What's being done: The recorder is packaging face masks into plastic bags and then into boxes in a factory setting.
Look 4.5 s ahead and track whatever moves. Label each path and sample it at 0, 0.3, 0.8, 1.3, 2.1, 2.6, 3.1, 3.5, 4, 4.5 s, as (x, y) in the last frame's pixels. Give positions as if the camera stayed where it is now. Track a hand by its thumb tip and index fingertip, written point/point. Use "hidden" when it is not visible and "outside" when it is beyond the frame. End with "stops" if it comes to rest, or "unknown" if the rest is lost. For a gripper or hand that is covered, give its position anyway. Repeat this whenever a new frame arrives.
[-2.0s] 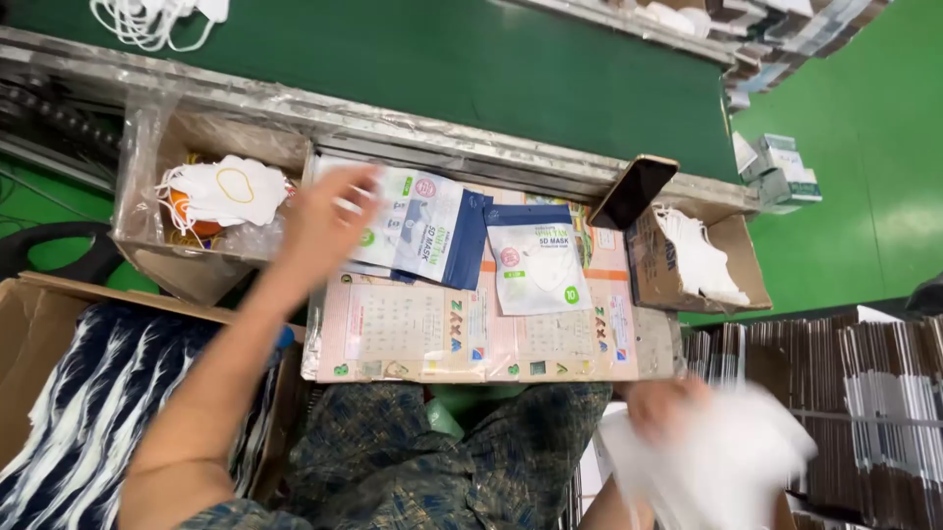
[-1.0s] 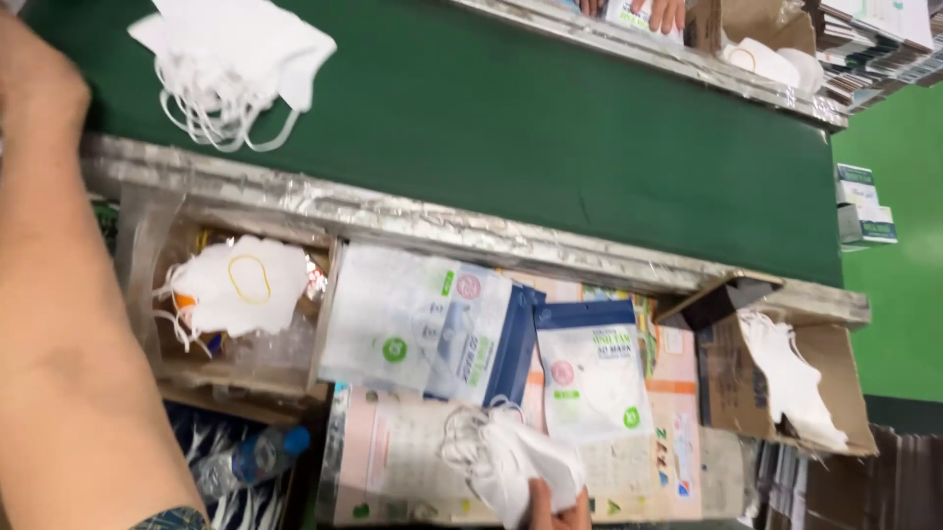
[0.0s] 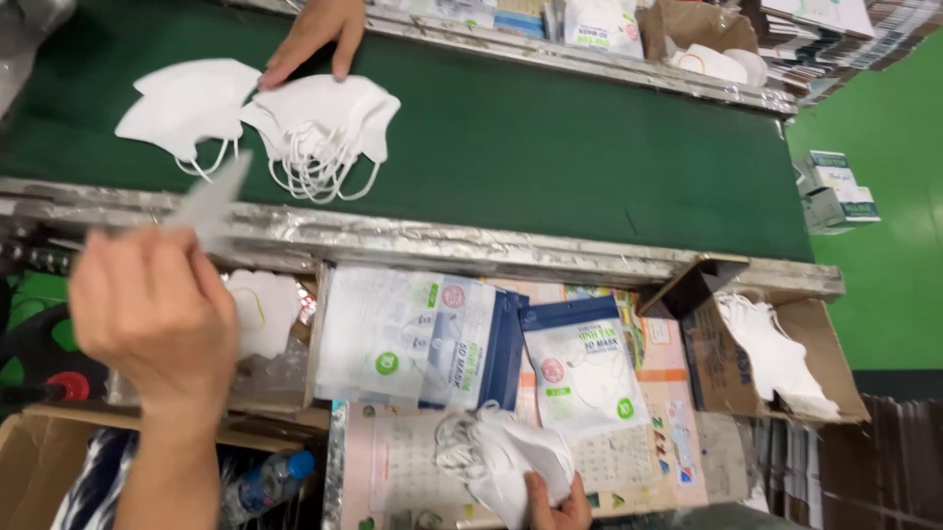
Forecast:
stack of white masks: hidden (499, 458) (498, 446) (559, 410) (527, 514) (522, 325) (604, 391) (568, 403) (594, 473) hidden
single white mask: (214, 203) (361, 108) (482, 107) hidden hidden hidden hidden hidden hidden hidden
white and blue mask pouch: (420, 339) (420, 339) (420, 339) (420, 339) (420, 339) (389, 340) (411, 352) (474, 433) (523, 515) (518, 499)
left hand: (174, 239)/(159, 219) (327, 84)/(323, 72) (467, 120)/(453, 105) (526, 490)/(545, 414) (515, 522)/(538, 481) (466, 328)/(453, 318) (477, 356)/(476, 356) (505, 410)/(502, 373) (548, 515)/(551, 425) (536, 509)/(530, 472)

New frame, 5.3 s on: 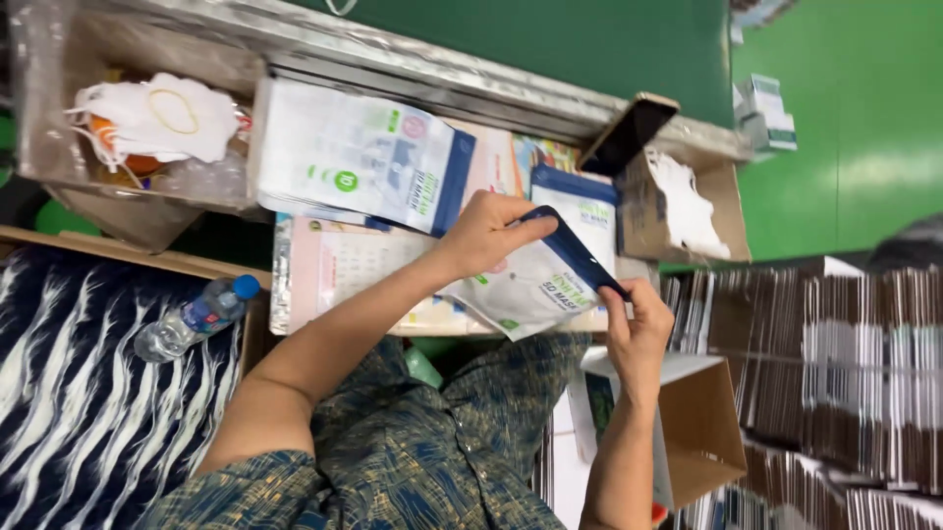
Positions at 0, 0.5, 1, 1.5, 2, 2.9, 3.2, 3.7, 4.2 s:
stack of white masks: hidden outside (498, 114) (518, 272) (548, 294) (475, 275) (470, 318) (485, 315) (548, 279)
white and blue mask pouch: (533, 277) (579, 220) (576, 232) stops
white and blue mask pouch: (376, 159) (376, 159) (376, 159) (376, 159) (376, 159) (376, 159) (376, 159) (376, 159) (409, 186)
left hand: (553, 235)/(555, 222) outside (470, 105)/(477, 82) (465, 230)/(485, 203) (423, 200)/(422, 194) (456, 300)/(461, 279) (462, 320)/(465, 262) (478, 323)/(501, 302) (472, 220)/(469, 200)
right hand: (598, 285)/(607, 281) (627, 230)/(658, 204) (574, 207)/(624, 154) (546, 272)/(559, 237) (586, 291)/(565, 238) (519, 293)/(578, 270) (477, 309)/(493, 271) (467, 319)/(491, 271) (521, 296)/(542, 279)

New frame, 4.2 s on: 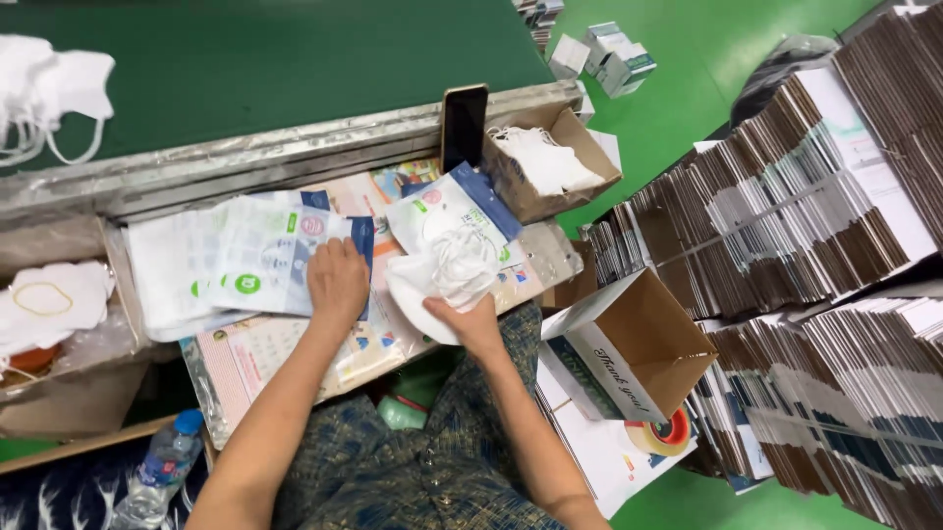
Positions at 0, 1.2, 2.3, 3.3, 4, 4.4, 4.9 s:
stack of white masks: (47, 88) (47, 88) (47, 88) (47, 88) (285, 163) (542, 356) (383, 322)
white and blue mask pouch: (287, 258) (391, 340) (412, 281) (449, 205) (445, 219) stops
left hand: (363, 258)/(350, 242) (421, 338)/(413, 296) (413, 237)/(415, 243) (307, 107)/(260, 40) (268, 175)/(262, 154) (344, 309)/(357, 271) (393, 335)/(386, 311)
right hand: (429, 302)/(444, 277) (432, 333)/(434, 327) (462, 294)/(491, 255) (462, 203)/(494, 159) (414, 227)/(438, 172) (489, 311)/(479, 259) (431, 309)/(469, 263)

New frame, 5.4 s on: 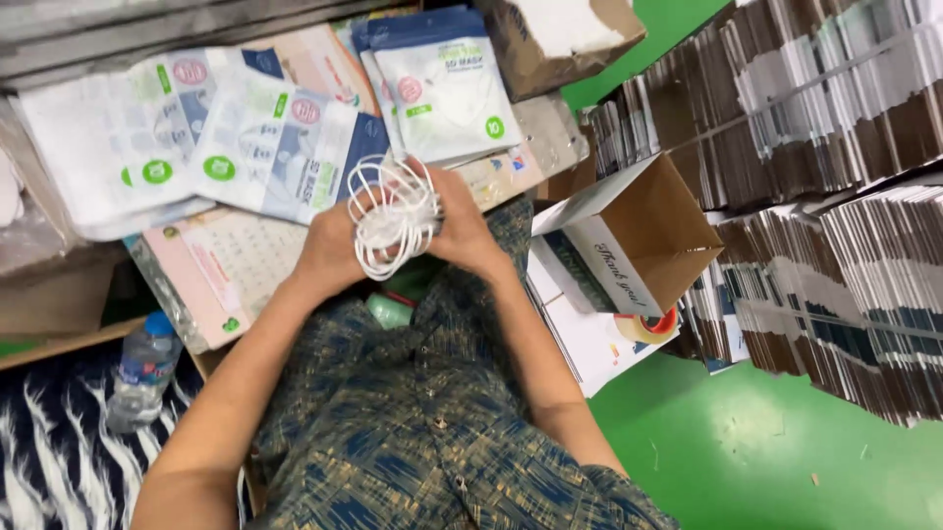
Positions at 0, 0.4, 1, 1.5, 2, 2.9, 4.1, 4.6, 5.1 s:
stack of white masks: (393, 221) (423, 271) (472, 180) (374, 124) (411, 182) hidden hidden hidden hidden
stack of white masks: hidden hidden hidden outside outside outside outside outside (501, 242)
white and blue mask pouch: (287, 150) (287, 150) (211, 145) (272, 168) (372, 204) (403, 210) (430, 19) (432, 64) (432, 64)
left hand: (399, 245)/(390, 192) (410, 269)/(413, 250) (289, 142)/(278, 142) (288, 135)/(284, 125) (383, 196)/(381, 145) (416, 203)/(412, 186) outside outside (352, 175)/(366, 118)
right hand: (400, 240)/(413, 167) (404, 235)/(412, 176) (456, 202)/(473, 178) (349, 155)/(359, 123) (420, 214)/(428, 201) (439, 216)/(430, 193) (420, 42)/outside (465, 46)/outside (475, 185)/(470, 124)

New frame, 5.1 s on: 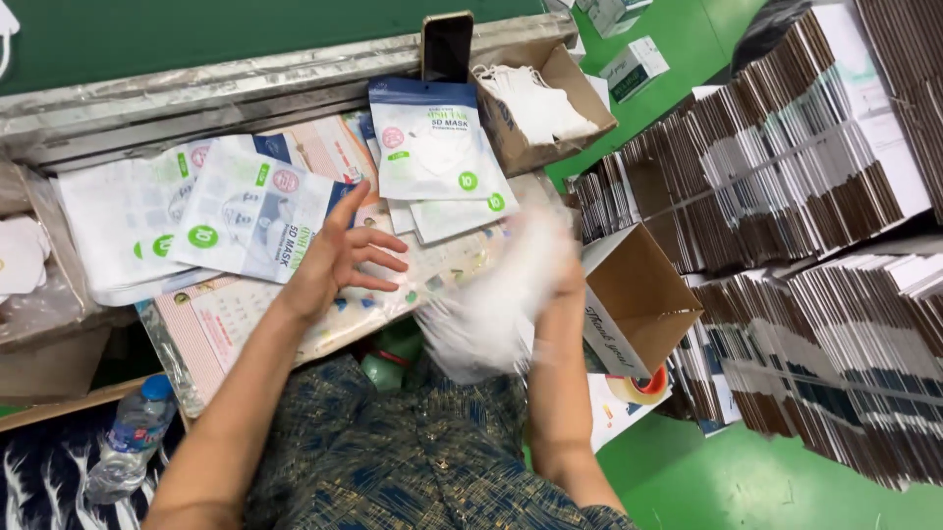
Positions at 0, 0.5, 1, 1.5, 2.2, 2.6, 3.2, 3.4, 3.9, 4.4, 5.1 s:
stack of white masks: (498, 294) (401, 253) (366, 296) (391, 310) (429, 250) (408, 218) hidden hidden hidden hidden hidden
white and blue mask pouch: (262, 213) (262, 213) (262, 213) (262, 213) (250, 201) (334, 258) (394, 283) (366, 275) (384, 276) (413, 156) (424, 131)
left hand: (365, 239)/(377, 189) (404, 308)/(392, 275) (378, 323)/(338, 254) (388, 317)/(366, 235) (327, 204)/(319, 203) (345, 211)/(347, 205) (407, 270)/(388, 218) (395, 307)/(379, 240) (396, 273)/(390, 262) (327, 90)/(319, 96) outside
right hand: (474, 245)/(468, 192) (435, 261)/(469, 222) (382, 300)/(385, 264) (377, 293)/(380, 234) (410, 268)/(421, 234) (391, 229)/(398, 208) (440, 266)/(441, 260) (419, 275)/(420, 260) (409, 272)/(410, 259) (412, 191)/(492, 108) (444, 135)/(460, 96)

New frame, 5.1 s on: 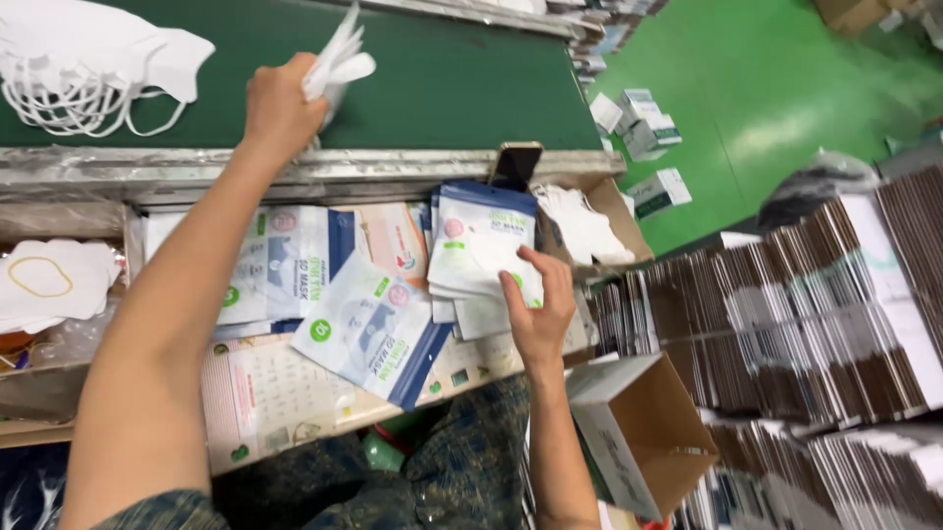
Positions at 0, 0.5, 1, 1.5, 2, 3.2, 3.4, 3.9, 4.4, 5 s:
stack of white masks: (336, 66) (580, 456) (387, 372) (393, 405) (498, 363) hidden hidden hidden hidden hidden
white and blue mask pouch: (483, 243) (483, 243) (483, 243) (483, 243) (483, 243) (483, 243) (483, 243) (483, 243) (475, 252) (465, 264)
white and blue mask pouch: (371, 331) (371, 331) (371, 331) (371, 331) (373, 367) (424, 431) (421, 447) (458, 439) (482, 274) (481, 262)
left hand: (314, 112)/(308, 88) (354, 360)/(375, 305) (384, 390)/(382, 370) (389, 426)/(391, 367) (434, 362)/(430, 343) (441, 398)/(439, 341) (440, 433)/(449, 365) (453, 412)/(453, 397) (419, 210)/(422, 204) (469, 267)/(447, 248)
right hand: (504, 270)/(526, 244) (471, 346)/(481, 298) (437, 370)/(476, 327) (385, 404)/(389, 357) (456, 391)/(468, 362) (451, 392)/(459, 393) (448, 412)/(451, 397) (464, 412)/(479, 399) (482, 294)/(573, 237) (480, 275)/(541, 238)

